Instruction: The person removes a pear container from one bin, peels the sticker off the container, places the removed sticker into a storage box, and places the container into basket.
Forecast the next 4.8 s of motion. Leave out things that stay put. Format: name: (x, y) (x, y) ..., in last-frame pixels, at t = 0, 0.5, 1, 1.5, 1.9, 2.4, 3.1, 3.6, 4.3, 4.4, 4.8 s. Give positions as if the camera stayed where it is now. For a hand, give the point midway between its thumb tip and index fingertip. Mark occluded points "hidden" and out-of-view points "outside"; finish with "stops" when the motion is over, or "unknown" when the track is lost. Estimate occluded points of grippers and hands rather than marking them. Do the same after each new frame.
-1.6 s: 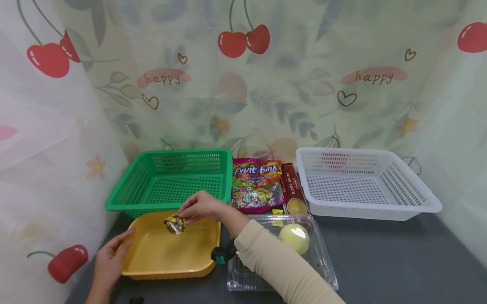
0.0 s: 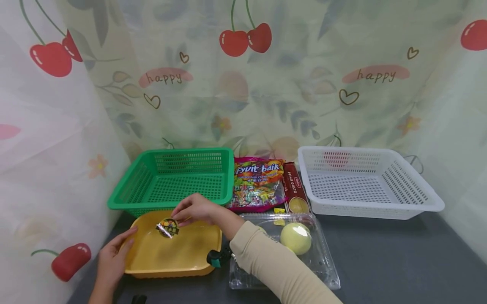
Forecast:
pear label sticker: (168, 228) (196, 251) stops
left hand: (139, 227) (139, 227) (139, 228) (137, 226) (138, 222) (156, 223) (173, 227) (191, 236) (217, 246) (218, 246) (229, 253)
right hand: (176, 215) (175, 215) (180, 211) (191, 205) (204, 203) (219, 203) (247, 212) (275, 222) (309, 238) (312, 239) (319, 245)

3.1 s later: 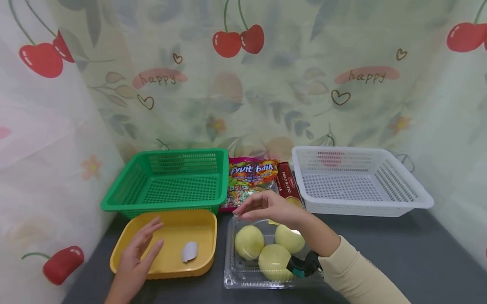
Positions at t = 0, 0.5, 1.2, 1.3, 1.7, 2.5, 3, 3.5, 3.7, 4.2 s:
left hand: (167, 228) (185, 237) (211, 246) (212, 246) (224, 252) (234, 259) (239, 262) (241, 263) stops
right hand: (241, 211) (269, 221) (302, 236) (305, 237) (313, 243) (315, 253) (310, 258) (309, 263) stops

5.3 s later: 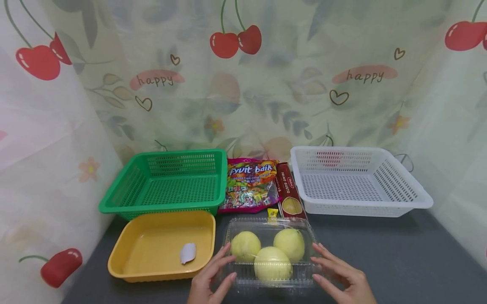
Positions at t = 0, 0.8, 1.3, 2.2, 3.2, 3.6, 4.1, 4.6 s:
clear plastic container of pears: (270, 253) (269, 247) (264, 238) (249, 226) (230, 211) (221, 202) (209, 195) (196, 187)
left hand: (238, 260) (235, 255) (228, 246) (214, 234) (192, 218) (182, 212) (170, 201) (160, 190)
right hand: (310, 260) (309, 255) (305, 247) (288, 233) (267, 214) (259, 206) (244, 197) (231, 187)

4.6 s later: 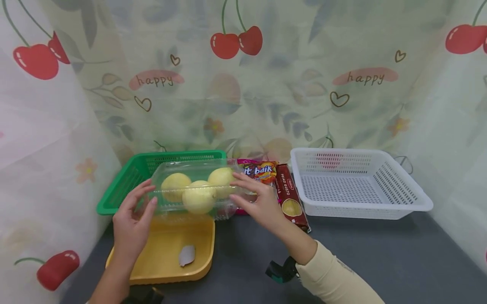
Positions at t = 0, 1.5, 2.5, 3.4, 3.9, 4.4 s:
clear plastic container of pears: (196, 189) (179, 181) (177, 185) stops
left hand: (159, 191) (145, 171) (148, 168) (154, 170) (157, 174) (158, 179)
right hand: (231, 189) (208, 172) (202, 171) (202, 174) (201, 176) (202, 179)

